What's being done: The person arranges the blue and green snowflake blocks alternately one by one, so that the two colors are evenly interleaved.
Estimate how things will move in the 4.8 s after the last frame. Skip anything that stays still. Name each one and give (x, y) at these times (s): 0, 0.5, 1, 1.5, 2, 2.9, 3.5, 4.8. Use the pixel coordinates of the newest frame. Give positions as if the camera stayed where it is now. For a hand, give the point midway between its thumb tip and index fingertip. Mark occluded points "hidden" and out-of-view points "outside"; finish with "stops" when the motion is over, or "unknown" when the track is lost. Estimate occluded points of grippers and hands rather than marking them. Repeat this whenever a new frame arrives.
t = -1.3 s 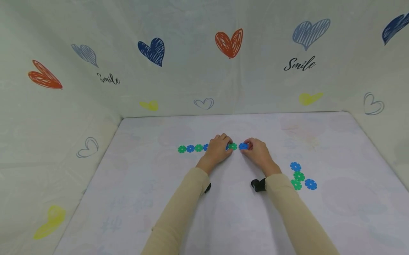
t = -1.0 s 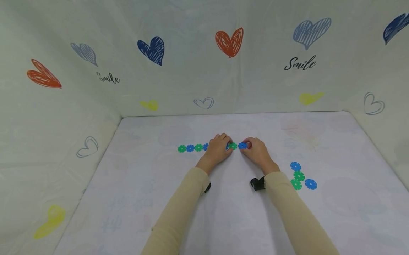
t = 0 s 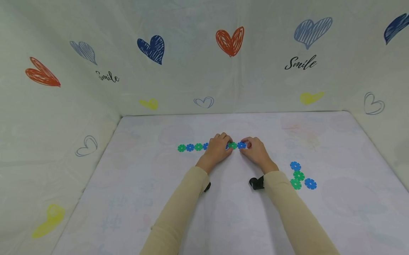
right hand: (241, 146) (240, 146) (240, 145) (241, 145) (242, 146) (264, 156) (287, 167) (296, 185)

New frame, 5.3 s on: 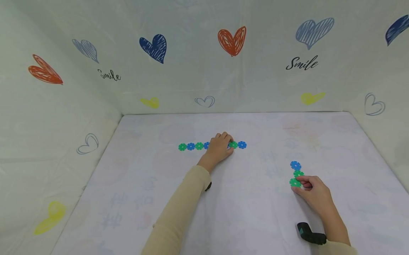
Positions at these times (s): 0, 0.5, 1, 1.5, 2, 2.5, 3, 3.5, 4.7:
left hand: (231, 145) (231, 145) (231, 145) (236, 145) (241, 145) stops

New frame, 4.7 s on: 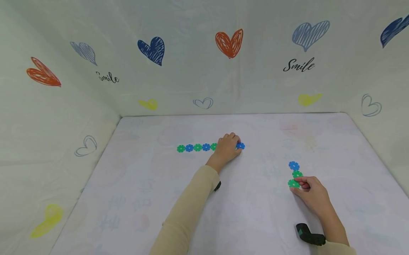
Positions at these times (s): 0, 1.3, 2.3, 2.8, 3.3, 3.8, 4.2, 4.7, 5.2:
green snowflake block: (293, 184) (278, 175) (256, 151) (252, 148) (250, 147) stops
right hand: (295, 187) (279, 178) (255, 153) (252, 149) (249, 148) stops

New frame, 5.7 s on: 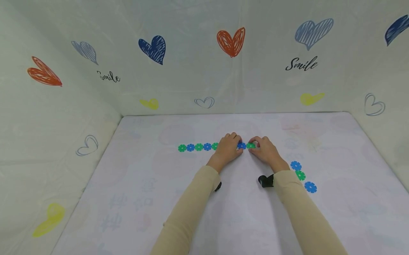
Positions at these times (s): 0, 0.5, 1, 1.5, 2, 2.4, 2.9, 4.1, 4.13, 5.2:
right hand: (249, 146) (251, 146) (261, 152) (291, 164) (309, 175) (313, 182) (313, 187) stops

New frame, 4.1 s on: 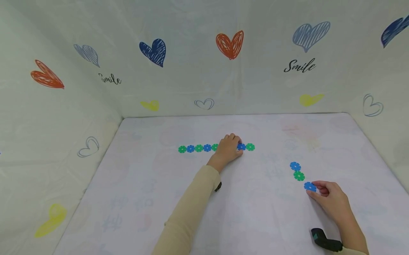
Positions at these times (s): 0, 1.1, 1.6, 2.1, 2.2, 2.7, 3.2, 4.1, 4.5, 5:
blue snowflake block: (310, 187) (310, 186) (310, 186) (310, 187) (310, 187) (310, 187) (310, 186) (300, 181) (286, 169) (270, 156)
left hand: (240, 147) (247, 147) stops
right hand: (312, 189) (312, 189) (312, 189) (312, 189) (312, 189) (312, 189) (311, 189) (303, 181) (289, 168) (273, 156)

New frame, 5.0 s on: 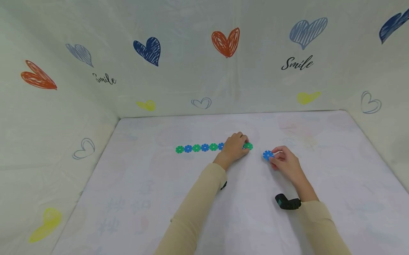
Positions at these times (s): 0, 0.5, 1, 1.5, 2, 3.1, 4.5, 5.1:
blue snowflake block: (268, 155) (261, 151) (259, 147) stops
right hand: (271, 155) (265, 151) (263, 147) (262, 147) (262, 147) (259, 146) (258, 146) (267, 146)

